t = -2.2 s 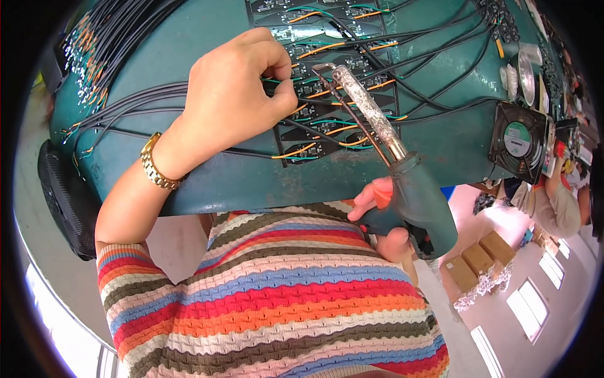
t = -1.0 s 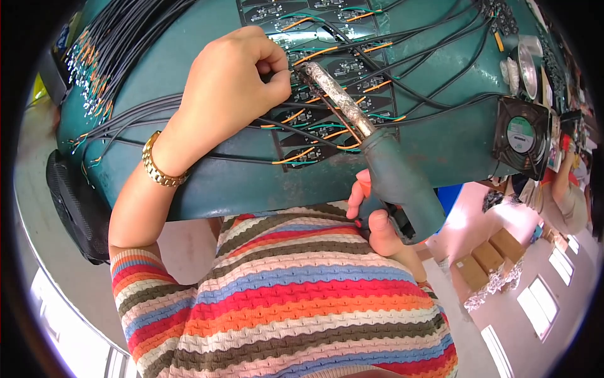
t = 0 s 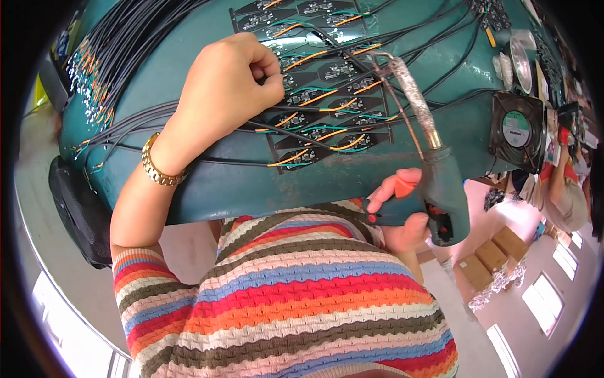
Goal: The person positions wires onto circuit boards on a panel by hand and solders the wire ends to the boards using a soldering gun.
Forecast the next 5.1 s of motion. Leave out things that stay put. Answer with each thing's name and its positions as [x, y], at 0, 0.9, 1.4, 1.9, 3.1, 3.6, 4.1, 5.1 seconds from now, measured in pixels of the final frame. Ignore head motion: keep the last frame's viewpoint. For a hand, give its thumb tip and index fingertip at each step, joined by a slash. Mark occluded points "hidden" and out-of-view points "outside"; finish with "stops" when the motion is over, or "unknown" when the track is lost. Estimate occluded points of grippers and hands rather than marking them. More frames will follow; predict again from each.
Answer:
soldering gun: [438, 165] [460, 184] [466, 183] [462, 176] [418, 165] [423, 158] [441, 133] [436, 148]
black cable with orange and green wires: hidden hidden hidden outside [207, 49] stops
left hand: [272, 78]/[266, 74] [336, 83]/[376, 30] [371, 22]/[355, 13] outside [327, 83]/[321, 80] stops
right hand: [422, 224]/[400, 167] [440, 226]/[429, 175] [448, 223]/[439, 177] [448, 218]/[434, 172] [396, 219]/[392, 185] [400, 209]/[397, 188] [433, 193]/[427, 164] [420, 202]/[425, 161]

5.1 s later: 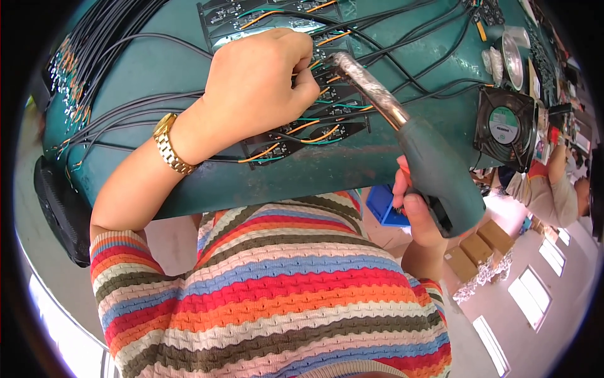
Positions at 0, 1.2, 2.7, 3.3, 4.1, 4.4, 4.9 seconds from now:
soldering gun: [417, 142] [397, 140] [432, 150] [415, 138] [429, 113] [449, 123] [470, 139]
left hand: [302, 69]/[296, 68] [298, 62]/[289, 60] [296, 59]/[290, 57] [304, 63]/[302, 58] stops
right hand: [397, 198]/[405, 155] [371, 187]/[382, 153] [412, 209]/[400, 162] [396, 197]/[398, 168] [427, 169]/[416, 162] [456, 176]/[419, 148] [462, 181]/[435, 150]

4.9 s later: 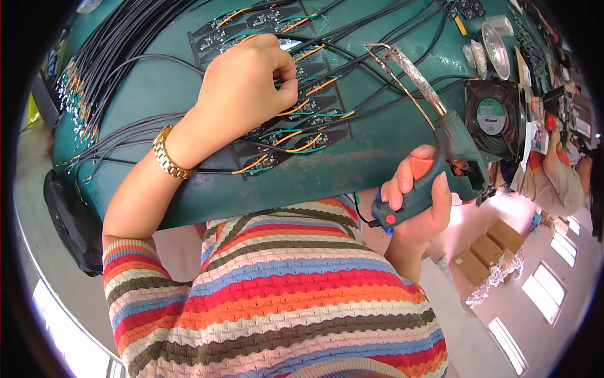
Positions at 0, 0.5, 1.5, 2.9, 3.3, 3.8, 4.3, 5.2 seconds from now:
soldering gun: [451, 132] [448, 143] [457, 156] [448, 152] [434, 148] [409, 154] [378, 153] [318, 171]
black circuit board panel: [278, 90] [278, 90] [270, 120] [257, 119] stops
black cable with orange and green wires: [174, 60] [175, 63] [137, 109] stops
black cable with orange and green wires: hidden hidden hidden [164, 7] [71, 67] hidden [96, 209] [108, 203]
left hand: [284, 79]/[281, 77] [289, 82]/[287, 75] [293, 65]/[295, 58] outside unknown
right hand: [448, 175]/[417, 148] [438, 184]/[415, 156] [436, 190]/[424, 160] [426, 188]/[416, 158] [412, 186]/[403, 155] [386, 195]/[376, 163] [350, 204]/[346, 167] [303, 224]/[302, 196]

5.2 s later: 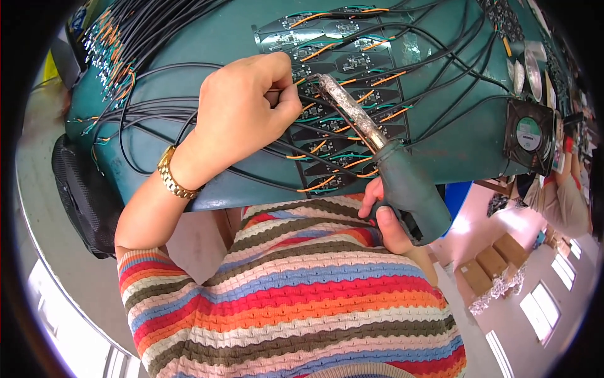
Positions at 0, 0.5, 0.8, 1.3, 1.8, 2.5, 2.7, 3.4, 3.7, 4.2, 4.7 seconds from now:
soldering gun: [394, 163] [430, 172] [438, 146] [407, 141] [403, 141] [435, 153] [457, 146] [482, 148] [464, 146] [446, 154] [448, 151]
black cable with orange and green wires: [143, 172] [143, 174] [144, 175] [141, 170] [142, 166] [142, 167] [141, 153] stops
black cable with orange and green wires: hidden hidden hidden hidden hidden hidden hidden outside [228, 50] [234, 60] [234, 59]
left hand: [286, 91]/[275, 92] [286, 87]/[277, 88] [284, 85]/[276, 86] [279, 72]/[275, 68] [278, 80]/[274, 75] [276, 80]/[271, 76] [275, 78]/[270, 73] [385, 0]/outside [338, 56]/[334, 48] [345, 70]/[340, 63] [340, 62]/[338, 56]
right hand: [375, 214]/[375, 185] [387, 217]/[389, 183] [422, 218]/[400, 158] [394, 204]/[379, 159] [399, 207]/[381, 175] [432, 221]/[402, 162] [464, 208]/[417, 158] [483, 196]/[447, 153] [473, 198]/[430, 154] [444, 209]/[418, 162] [447, 200]/[415, 161]

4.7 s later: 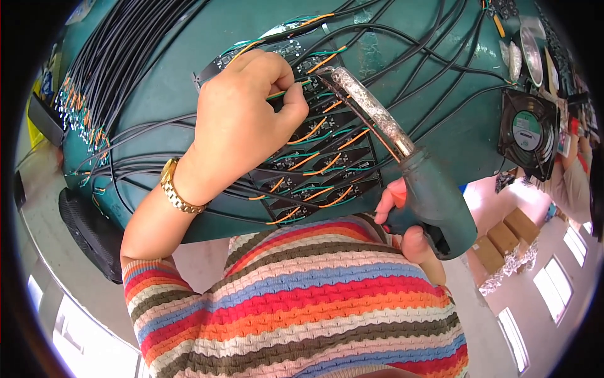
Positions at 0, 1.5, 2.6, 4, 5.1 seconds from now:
soldering gun: [420, 170] [440, 174] [412, 176] [452, 163] [461, 172]
black cable with orange and green wires: [179, 118] [179, 117] [183, 115] hidden [132, 135]
left hand: [289, 88]/[282, 84] [292, 89]/[284, 85] [295, 96]/[289, 95] outside [325, 80]/[319, 76]
right hand: [409, 234]/[388, 177] [422, 249]/[406, 180] [391, 235]/[391, 207] [432, 221]/[425, 166] [442, 228]/[423, 173]

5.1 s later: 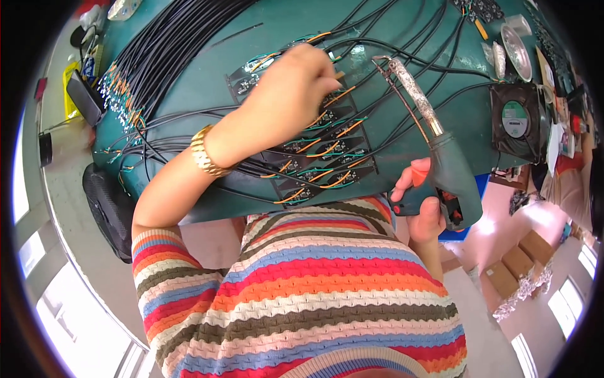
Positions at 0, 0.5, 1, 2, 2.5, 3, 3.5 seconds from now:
soldering gun: [445, 153] [444, 142] [364, 102] [350, 127] [350, 128] [351, 111] [330, 120]
left hand: [327, 83]/[322, 81] [292, 113]/[294, 108] [232, 84]/[232, 82] [246, 93]/[240, 92] [244, 92]/[239, 92] [240, 89]/[237, 85] [237, 86]/[232, 85]
right hand: [432, 202]/[414, 161] [425, 206]/[403, 146] [370, 165]/[347, 132] [339, 186]/[348, 163] [336, 196]/[342, 157] [334, 187]/[334, 163] [318, 191]/[318, 158]

